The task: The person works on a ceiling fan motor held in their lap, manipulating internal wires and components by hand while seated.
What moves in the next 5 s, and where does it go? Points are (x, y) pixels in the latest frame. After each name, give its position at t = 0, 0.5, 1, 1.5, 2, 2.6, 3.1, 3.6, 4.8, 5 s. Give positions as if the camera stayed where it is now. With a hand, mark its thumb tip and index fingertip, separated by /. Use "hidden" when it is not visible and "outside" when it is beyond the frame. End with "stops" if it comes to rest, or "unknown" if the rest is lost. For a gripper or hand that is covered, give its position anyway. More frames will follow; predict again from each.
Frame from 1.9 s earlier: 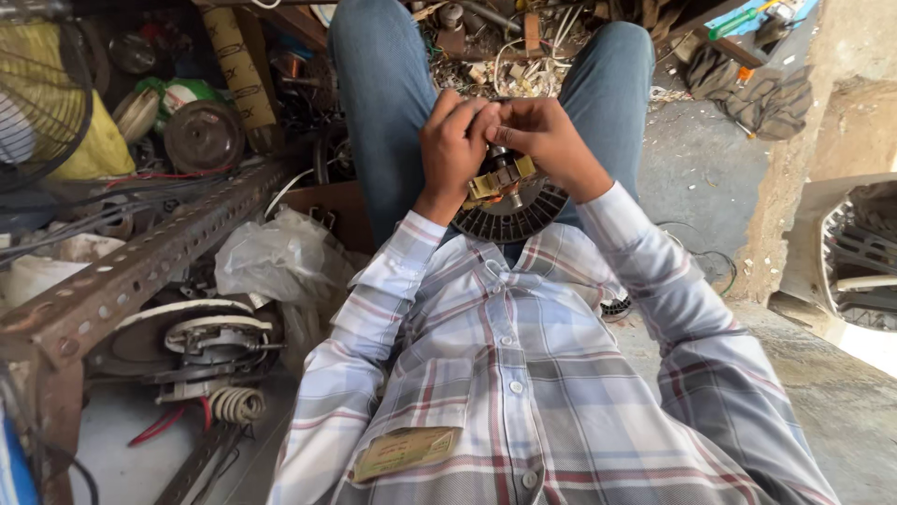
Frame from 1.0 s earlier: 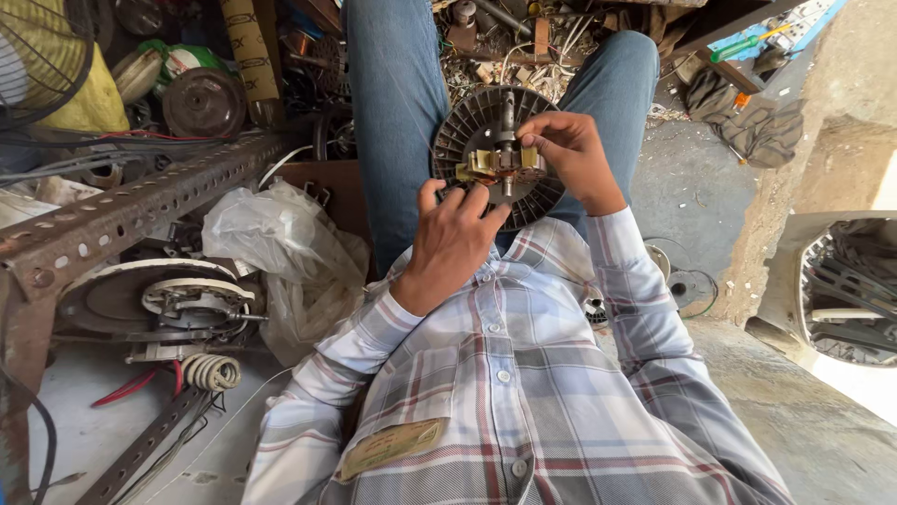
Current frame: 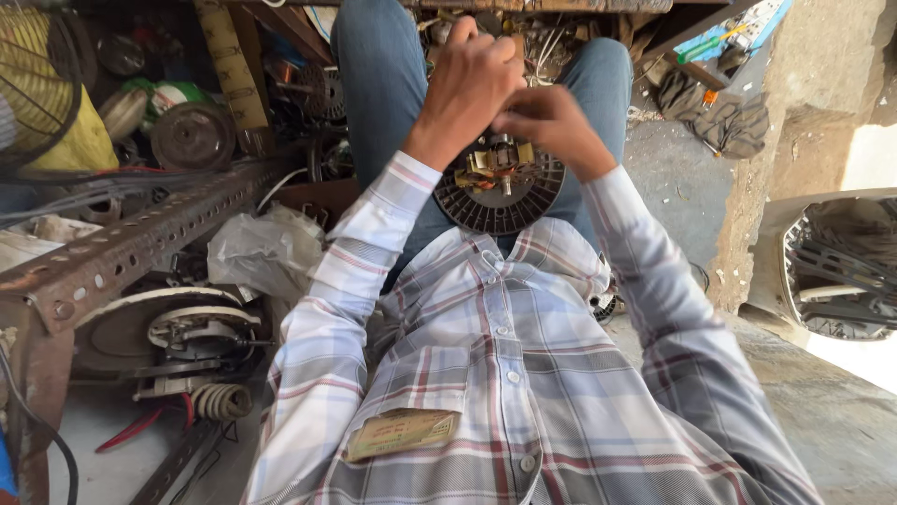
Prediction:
thin copper winding wire: (516, 87) (504, 208) (499, 106) (511, 181) (479, 157) (522, 97) (502, 214) (488, 89) (491, 94) (519, 87)
left hand: (513, 70)/(506, 72) (503, 221)/(500, 219) (494, 100)/(489, 110) (513, 202)/(513, 205) (481, 142)/(471, 152) (517, 61)/(514, 72) (505, 230)/(498, 223) (485, 73)/(469, 84) (491, 86)/(480, 90) (516, 63)/(510, 70)
right hand: (511, 121)/(506, 116) (526, 140)/(526, 133) (524, 177)/(538, 171) (520, 134)/(513, 129) (507, 212)/(505, 182) (521, 122)/(522, 117) (529, 145)/(523, 137) (519, 181)/(527, 168) (515, 172)/(528, 163) (509, 119)/(504, 108)

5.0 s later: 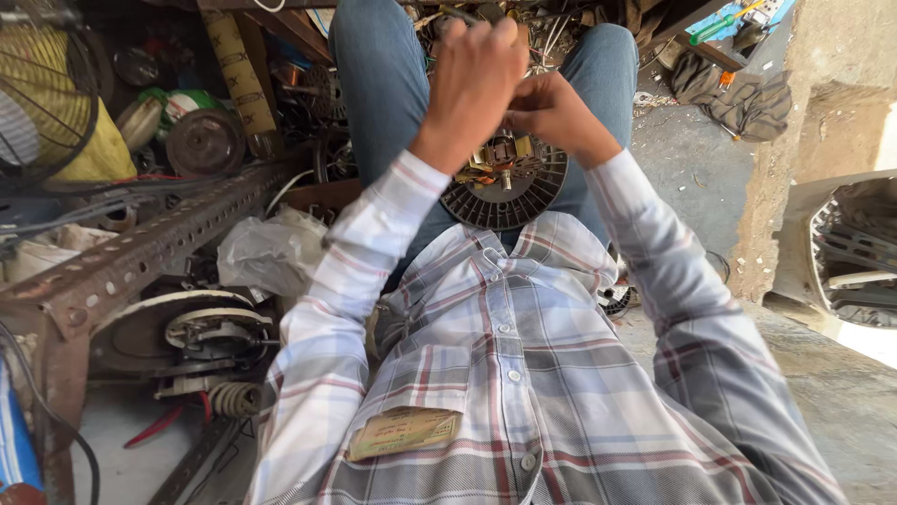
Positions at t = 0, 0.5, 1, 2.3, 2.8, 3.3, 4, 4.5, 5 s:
thin copper winding wire: (519, 81) (487, 208) (518, 74) (527, 94) (494, 208) (479, 107) (508, 192) (482, 130) (532, 107)
left hand: (514, 58)/(508, 65) (494, 219)/(487, 212) (514, 54)/(504, 63) (524, 67)/(514, 77) (493, 211)/(494, 204) (473, 86)/(465, 100) (512, 201)/(504, 202) (487, 129)/(470, 131) (528, 104)/(514, 117)
right hand: (510, 114)/(504, 104) (525, 174)/(515, 164) (541, 118)/(542, 123) (513, 120)/(510, 112) (533, 164)/(523, 160) (509, 207)/(508, 180) (531, 131)/(519, 126) (508, 212)/(501, 178) (514, 126)/(513, 119)

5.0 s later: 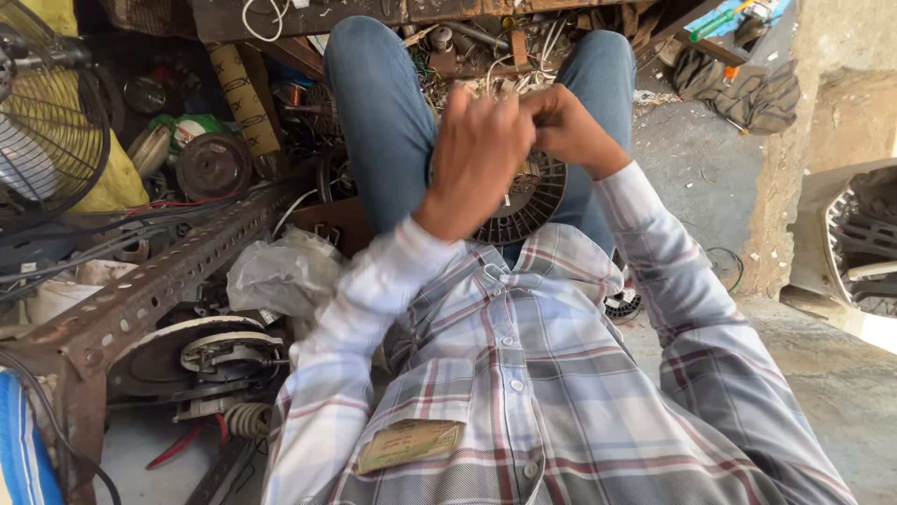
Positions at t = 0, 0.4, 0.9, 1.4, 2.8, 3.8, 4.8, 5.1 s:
thin copper winding wire: (527, 121) (492, 218) (502, 92) (500, 200) (490, 225) (504, 198) (514, 115) (509, 211)
left hand: (523, 118)/(509, 131) (498, 227)/(489, 220) (506, 84)/(496, 88) (499, 220)/(495, 227) (486, 237)/(481, 239) (500, 213)/(497, 224) (509, 119)/(500, 131) (508, 223)/(505, 223)
right hand: (510, 138)/(509, 131) (520, 190)/(510, 178) (532, 154)/(543, 153) (528, 139)/(519, 136) (527, 182)/(522, 177) (522, 137)/(517, 135) (513, 128)/(507, 123) (530, 147)/(519, 138)

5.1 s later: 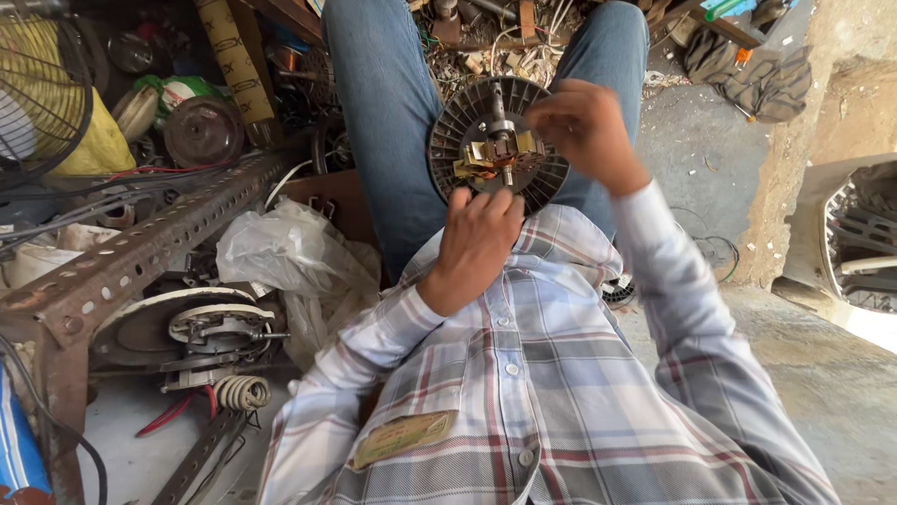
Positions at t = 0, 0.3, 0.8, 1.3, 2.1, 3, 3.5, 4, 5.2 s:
thin copper winding wire: (517, 199) (490, 182) (521, 89) (520, 206) (509, 90) (478, 158) (531, 83) (498, 208) (506, 204)
left hand: (516, 211)/(512, 211) (490, 190)/(481, 192) (516, 66)/(510, 81) (521, 211)/(517, 214) (509, 81)/(494, 81) (480, 158)/(465, 165) (526, 67)/(518, 76) (503, 215)/(500, 212) (506, 212)/(501, 221)
right hand: (541, 133)/(531, 123) (512, 209)/(500, 186) (516, 123)/(512, 108) (535, 124)/(534, 117) (542, 112)/(544, 108) (511, 205)/(508, 177) (516, 119)/(511, 106) (538, 134)/(532, 129) (531, 127)/(523, 122)

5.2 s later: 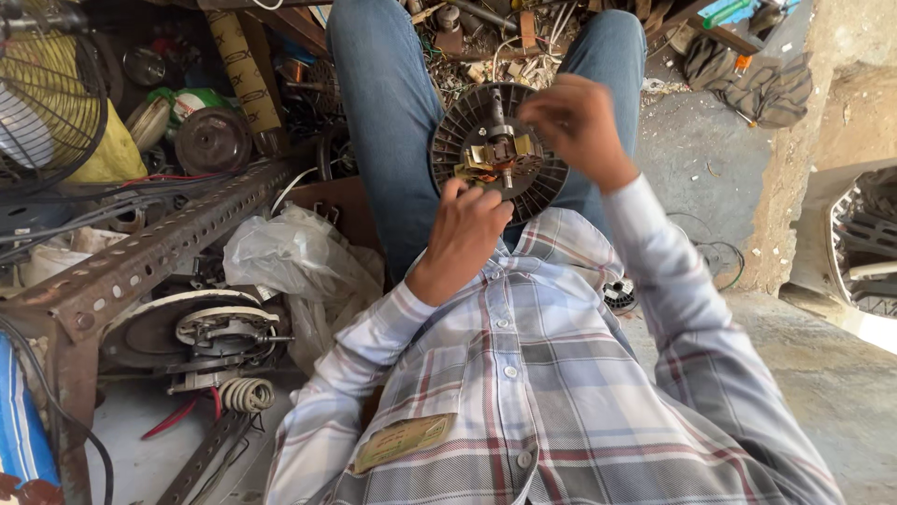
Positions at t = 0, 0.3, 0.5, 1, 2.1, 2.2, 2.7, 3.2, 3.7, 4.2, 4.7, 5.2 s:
thin copper winding wire: (507, 202) (483, 187) (488, 125) (537, 84) (503, 80) (522, 72) (518, 206) (473, 151) (490, 143) (498, 129) (498, 126) (492, 112)
left hand: (507, 210)/(502, 220) (487, 191)/(474, 194) (493, 120)/(474, 129) (526, 81)/(522, 87) (500, 72)/(490, 77) (525, 59)/(512, 68) (513, 213)/(512, 219) (476, 153)/(464, 160) (495, 138)/(485, 137) (501, 126)/(488, 122) (503, 120)/(491, 114) (493, 102)/(482, 100)
right hand: (532, 126)/(525, 121) (519, 199)/(512, 173) (517, 208)/(513, 172) (510, 122)/(503, 111) (538, 155)/(554, 162) (550, 107)/(557, 120) (537, 131)/(532, 124) (516, 203)/(518, 178) (511, 191)/(512, 170) (513, 176)/(519, 161) (508, 169)/(510, 162) (509, 161)/(503, 155)

